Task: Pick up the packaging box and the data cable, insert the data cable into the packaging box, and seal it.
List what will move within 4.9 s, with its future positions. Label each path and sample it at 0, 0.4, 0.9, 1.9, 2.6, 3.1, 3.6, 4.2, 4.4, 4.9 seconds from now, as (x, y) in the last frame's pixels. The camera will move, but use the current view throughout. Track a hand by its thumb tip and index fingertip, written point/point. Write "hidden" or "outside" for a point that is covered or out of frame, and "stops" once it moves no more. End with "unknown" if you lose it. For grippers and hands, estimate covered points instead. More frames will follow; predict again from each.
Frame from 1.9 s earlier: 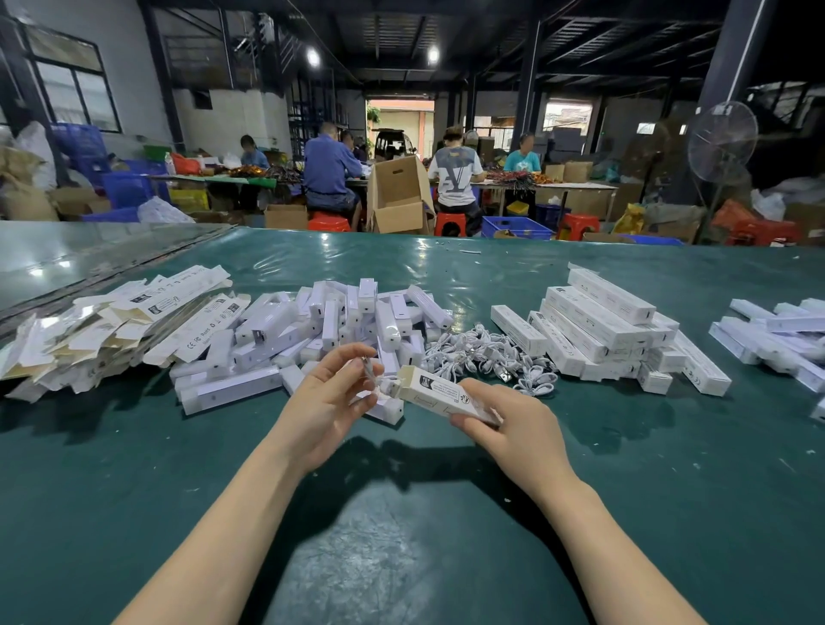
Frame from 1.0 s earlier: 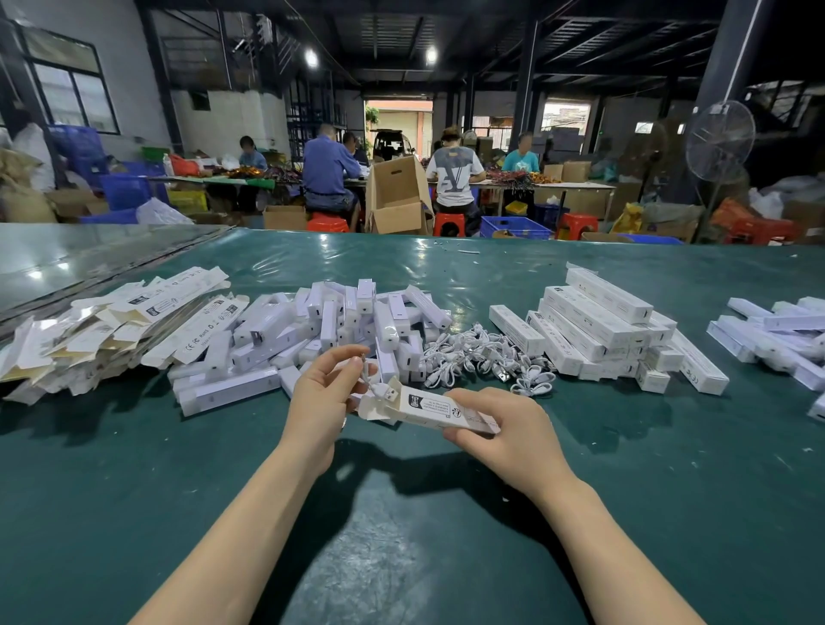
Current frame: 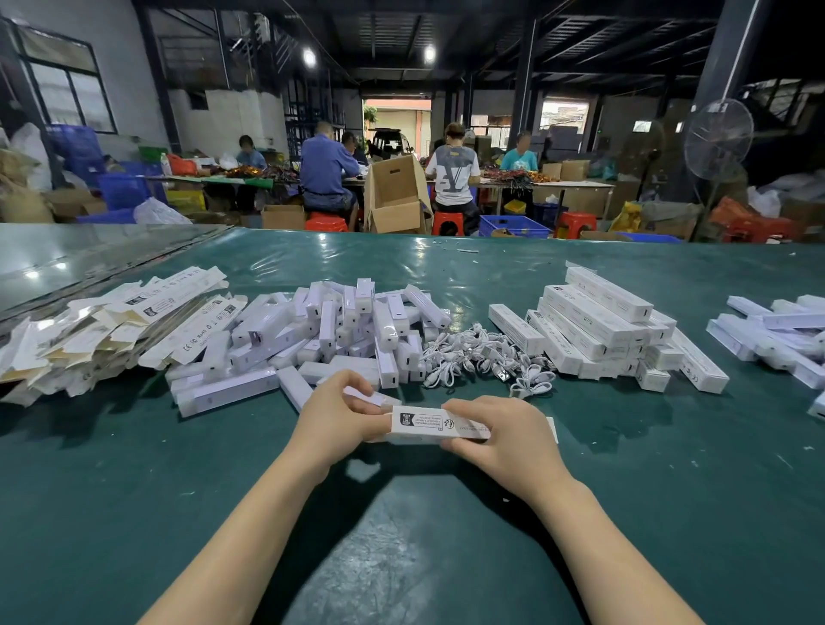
white printed packaging box: (454, 425) (462, 413) (463, 411) (460, 416) (473, 399) (422, 385) (565, 308) (606, 297) stops
white printed packaging box: (193, 331) (193, 331) (193, 331) (193, 331) (193, 331) (193, 331) (193, 331) (193, 331) (193, 331) (205, 318)
left hand: (392, 418)/(381, 401) (383, 410)/(392, 392) (398, 410)/(404, 370) (401, 394)/(398, 401) (440, 396)/(432, 365) (373, 382)/(355, 362) (408, 388)/(391, 357) (426, 406)/(424, 380) (425, 420)/(438, 403) (227, 339)/(188, 324)
right hand: (436, 434)/(433, 407) (447, 427)/(443, 401) (449, 427)/(445, 404) (445, 430)/(443, 407) (456, 410)/(460, 387) (475, 403)/(476, 378) (586, 341)/(611, 326) (525, 395)/(510, 379) (480, 420)/(463, 413) (473, 421)/(456, 418)

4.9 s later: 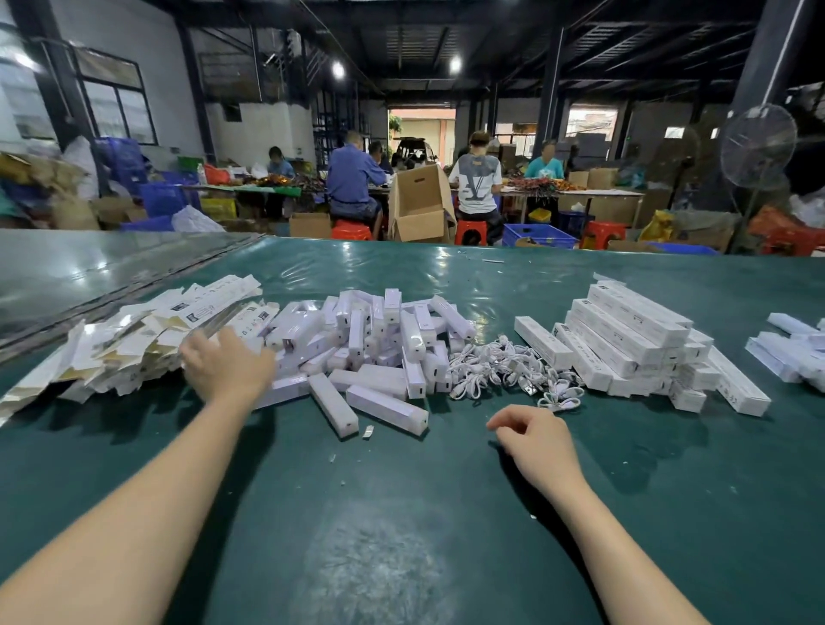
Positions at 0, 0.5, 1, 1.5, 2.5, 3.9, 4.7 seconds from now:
white printed packaging box: (245, 326) (244, 327) (264, 323) (375, 302) (551, 415) (549, 406) (557, 403)
left hand: (263, 346)/(228, 331) (237, 352)/(239, 358) (221, 351)/(221, 337) (382, 351)/(381, 322) (468, 445)/(468, 413) (444, 400)/(444, 403) (473, 421)/(479, 385)
right hand: (500, 435)/(484, 431) (499, 434)/(480, 431) (500, 434)/(481, 431) (493, 384)/(486, 385) (515, 387)/(518, 388) (529, 398)/(502, 378) (492, 391)/(496, 382)

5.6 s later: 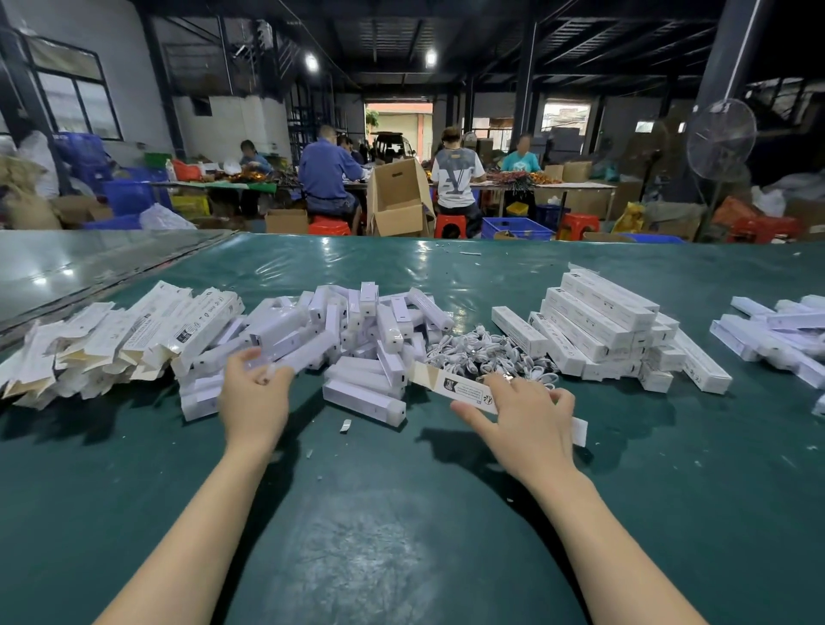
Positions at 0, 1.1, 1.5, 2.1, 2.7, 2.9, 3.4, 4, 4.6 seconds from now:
white printed packaging box: (496, 401) (509, 417) (521, 421) (511, 425) (522, 425) (524, 434) (534, 429) (519, 432) (519, 434)
white bar-shaped sensor lamp: (299, 357) (386, 380) (395, 404) (416, 405) hidden hidden hidden hidden hidden
coiled white data cable: hidden hidden hidden hidden hidden hidden (471, 372) (426, 409) (410, 438)
left hand: (280, 367)/(263, 349) (370, 405)/(367, 391) (370, 422)/(378, 415) (396, 417)/(408, 400) (460, 423)/(457, 399) (441, 394)/(442, 377) (466, 373)/(468, 371) (421, 410)/(422, 401) (417, 450)/(428, 431)
right hand: (455, 397)/(481, 389) (476, 380)/(510, 427) (491, 379)/(514, 430) (474, 378)/(511, 429) (462, 392)/(507, 419) (465, 401)/(500, 416) (486, 399)/(516, 407) (467, 393)/(499, 419) (469, 394)/(499, 426)

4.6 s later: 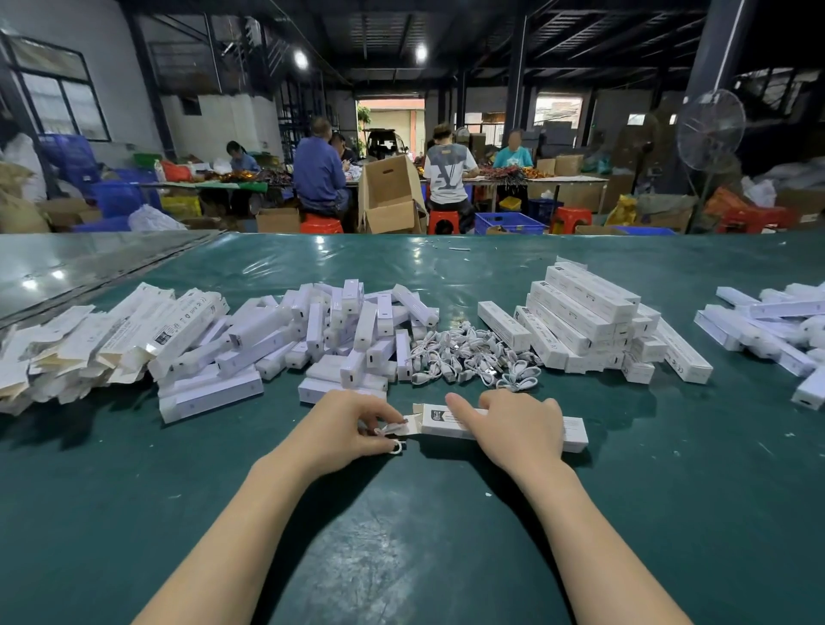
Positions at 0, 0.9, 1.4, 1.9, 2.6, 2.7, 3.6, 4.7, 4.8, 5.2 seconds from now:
white printed packaging box: (500, 428) (504, 430) (511, 430) (510, 430) (508, 432) (508, 432) (518, 423) (513, 420) (514, 420) (519, 412)
coiled white data cable: (391, 434) (401, 423) (399, 426) (412, 434) hidden hidden hidden hidden hidden hidden
left hand: (398, 446)/(409, 427) (411, 431)/(419, 422) (408, 432)/(429, 422) (420, 435)/(434, 426) (433, 456)/(424, 407) (424, 447)/(428, 410) (439, 404)/(448, 417) (443, 416)/(437, 414) (441, 415)/(435, 413) (452, 391)/(451, 400)
right hand: (450, 389)/(482, 420) (463, 390)/(486, 421) (473, 388)/(490, 413) (477, 390)/(498, 423) (473, 387)/(496, 426) (473, 387)/(497, 429) (501, 366)/(517, 418) (507, 360)/(515, 413) (509, 361)/(514, 412) (521, 353)/(521, 405)

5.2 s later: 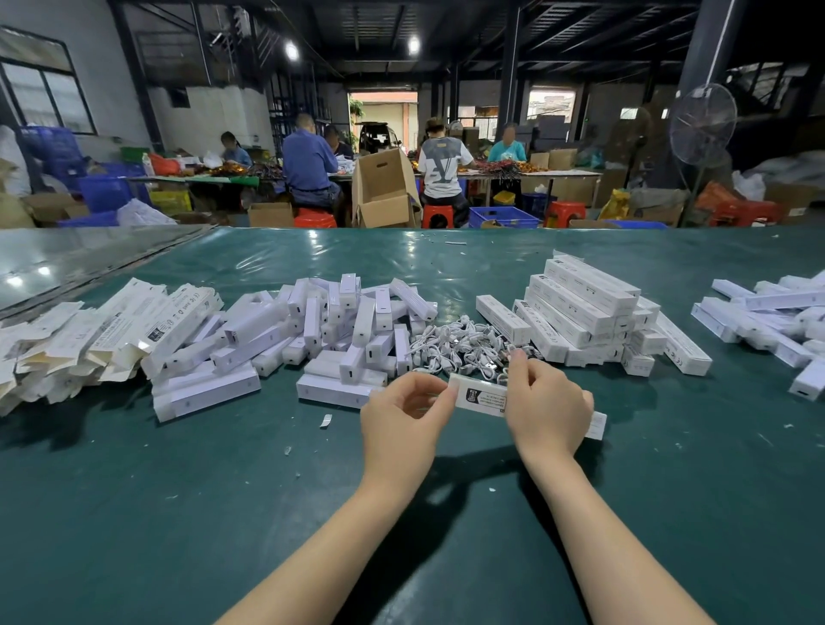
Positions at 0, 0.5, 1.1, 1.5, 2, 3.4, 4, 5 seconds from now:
white printed packaging box: (523, 406) (524, 405) (518, 401) (510, 404) (516, 404) (552, 322) (525, 313) (545, 314)
left hand: (455, 386)/(455, 395) (443, 394)/(454, 386) (445, 388)/(454, 356) (436, 375)/(445, 369) (437, 386)/(455, 374) (357, 358)/(368, 359) (377, 370)/(380, 366) (383, 377)/(389, 375)
right hand: (524, 347)/(524, 399) (526, 346)/(521, 395) (528, 347)/(519, 392) (510, 348)/(505, 393) (518, 344)/(515, 393) (559, 346)/(573, 346) (530, 362)/(531, 341) (500, 350)/(515, 331)

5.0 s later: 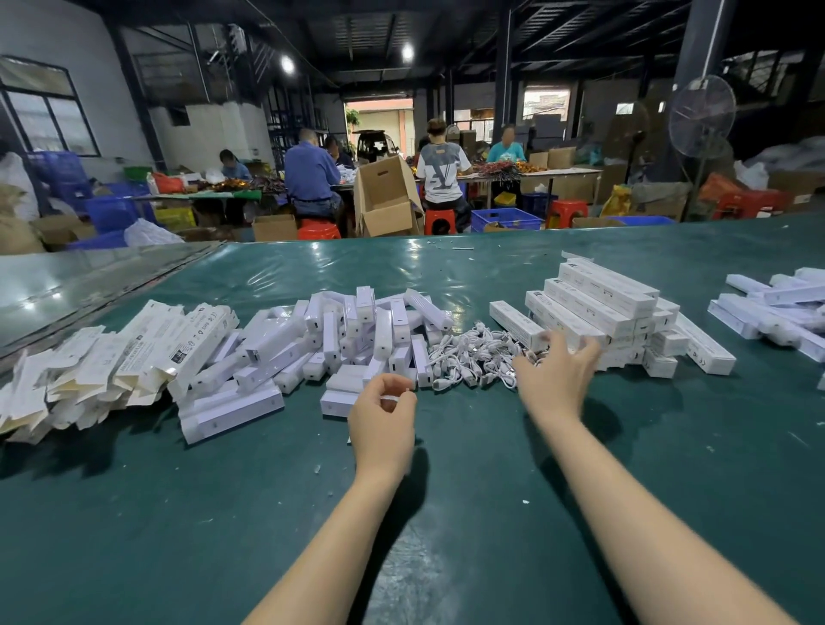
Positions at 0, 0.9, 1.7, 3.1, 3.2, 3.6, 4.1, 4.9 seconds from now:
white printed packaging box: hidden (428, 310) (529, 375) (527, 378) (526, 380) (524, 373) (521, 383) (499, 345)
left hand: (407, 391)/(414, 389) (419, 387)/(400, 341) (449, 414)/(447, 410) (433, 395)/(441, 398) (424, 396)/(421, 388) (427, 394)/(424, 394) (415, 389)/(417, 385) (395, 418)/(383, 378)
right hand: (522, 358)/(535, 339) (481, 371)/(483, 369) (492, 384)/(468, 369) (456, 394)/(448, 376) (447, 403)/(441, 377) (451, 391)/(437, 362) (464, 376)/(437, 378) (484, 399)/(493, 397)

